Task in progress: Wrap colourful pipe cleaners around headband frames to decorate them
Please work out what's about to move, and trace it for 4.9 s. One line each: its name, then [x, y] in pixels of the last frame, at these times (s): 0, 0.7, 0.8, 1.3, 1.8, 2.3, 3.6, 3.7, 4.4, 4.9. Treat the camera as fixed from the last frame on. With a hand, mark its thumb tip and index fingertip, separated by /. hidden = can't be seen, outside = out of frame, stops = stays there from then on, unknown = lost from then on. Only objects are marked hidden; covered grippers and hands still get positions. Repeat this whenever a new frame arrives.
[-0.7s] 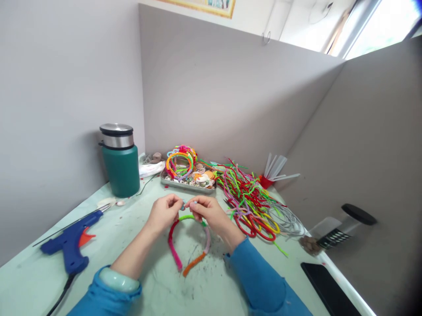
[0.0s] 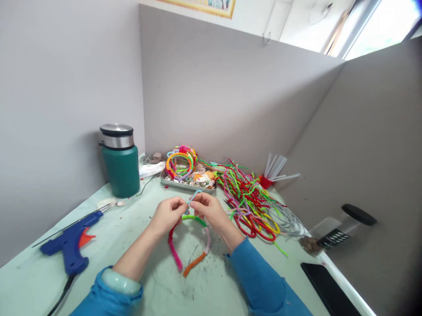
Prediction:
left hand: [189, 206]/[188, 211] [187, 204]/[188, 207] [186, 204]/[187, 207] [188, 203]/[188, 209] [189, 205]/[187, 208] [191, 203]/[189, 205] [188, 200]/[190, 201] [188, 200]/[189, 201] [188, 201]/[187, 203] [190, 204]/[188, 207]

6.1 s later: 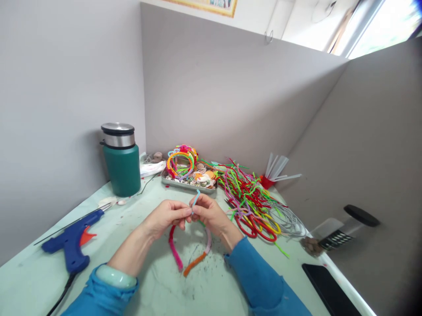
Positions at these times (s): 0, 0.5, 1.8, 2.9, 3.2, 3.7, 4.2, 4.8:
light blue pipe cleaner: [194, 202] [194, 202] [189, 207] [187, 202] stops
left hand: [193, 211]/[193, 216] [194, 210]/[192, 214] [193, 207]/[191, 210] [186, 200]/[186, 201] [187, 201]/[186, 205] stops

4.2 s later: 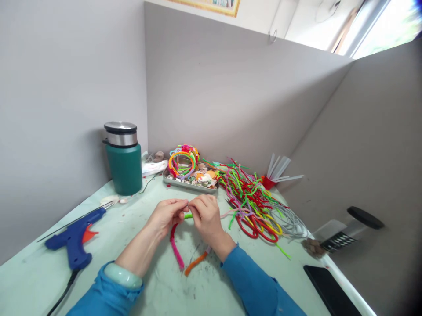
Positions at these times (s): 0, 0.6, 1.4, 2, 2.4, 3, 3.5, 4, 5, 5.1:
left hand: [190, 201]/[188, 205] [189, 200]/[186, 205] [191, 203]/[192, 205] [193, 209]/[193, 212] [195, 209]/[191, 213] [195, 211]/[190, 217] [195, 212]/[192, 217] [195, 212]/[190, 218] [191, 205]/[189, 209] [191, 205]/[189, 208]
right hand: [192, 206]/[189, 209] [194, 203]/[193, 203] [193, 202]/[193, 200] [192, 210]/[193, 206] [197, 206]/[190, 199] [195, 208]/[189, 203] [194, 207]/[193, 209] [193, 209]/[193, 210] [193, 206]/[189, 208] [193, 206]/[189, 208]

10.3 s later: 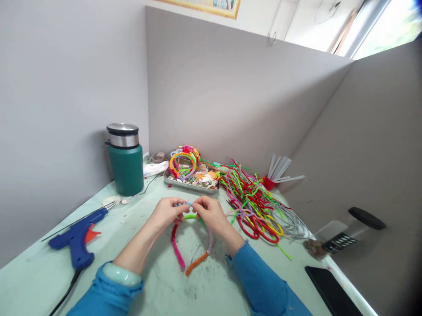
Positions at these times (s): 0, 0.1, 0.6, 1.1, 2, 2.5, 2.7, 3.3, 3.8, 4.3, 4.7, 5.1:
multicoloured fuzzy headband: [193, 217] [193, 217] [193, 217] [193, 217] [193, 217] [193, 217] [193, 217] [193, 217] [195, 194] [193, 197] stops
light blue pipe cleaner: [189, 205] [189, 205] [191, 205] [191, 207] [193, 202] [189, 207] [190, 207] [194, 204] [195, 189] [193, 193] [189, 194] [187, 195]
left hand: [194, 205]/[189, 208] [194, 205]/[189, 210] [192, 206]/[189, 206] [194, 206]/[190, 209] [190, 201]/[188, 205] [192, 207]/[189, 211] [191, 207]/[189, 211] [185, 218]/[183, 217] [190, 195]/[187, 191] [188, 195]/[188, 193] [188, 199]/[188, 194] [189, 199]/[189, 189]
right hand: [194, 205]/[193, 209] [195, 205]/[194, 210] [197, 203]/[195, 208] [193, 206]/[193, 210] [195, 203]/[194, 200] [193, 207]/[191, 209] [193, 207]/[191, 210] [200, 205]/[200, 207] [204, 192]/[205, 195] [201, 186]/[199, 191] [198, 195]/[201, 200] [198, 196]/[201, 198]

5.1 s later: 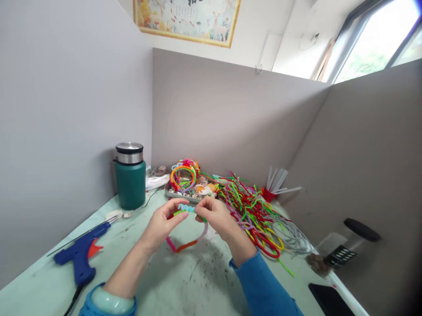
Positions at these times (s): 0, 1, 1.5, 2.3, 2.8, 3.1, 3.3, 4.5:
multicoloured fuzzy headband: [190, 212] [194, 212] [190, 211] outside [133, 203] [153, 211] [153, 212] [150, 220]
light blue pipe cleaner: [187, 208] [191, 210] [191, 206] outside [138, 200] [154, 199] [154, 201] [154, 204]
blue hot glue gun: [82, 249] [82, 249] [82, 249] [98, 239] [192, 204] [201, 203] [200, 204] [184, 218]
left hand: [188, 212]/[189, 202] [188, 211]/[189, 209] [179, 211]/[182, 209] outside [127, 203]/[132, 201] [145, 207]/[147, 207] [144, 210]/[146, 210] [145, 211]/[149, 210]
right hand: [197, 209]/[199, 210] [199, 209]/[200, 211] [206, 194]/[201, 201] [94, 259]/[103, 237] [186, 212]/[182, 208] [197, 209]/[188, 215] [194, 211]/[187, 223] [176, 230]/[184, 249]

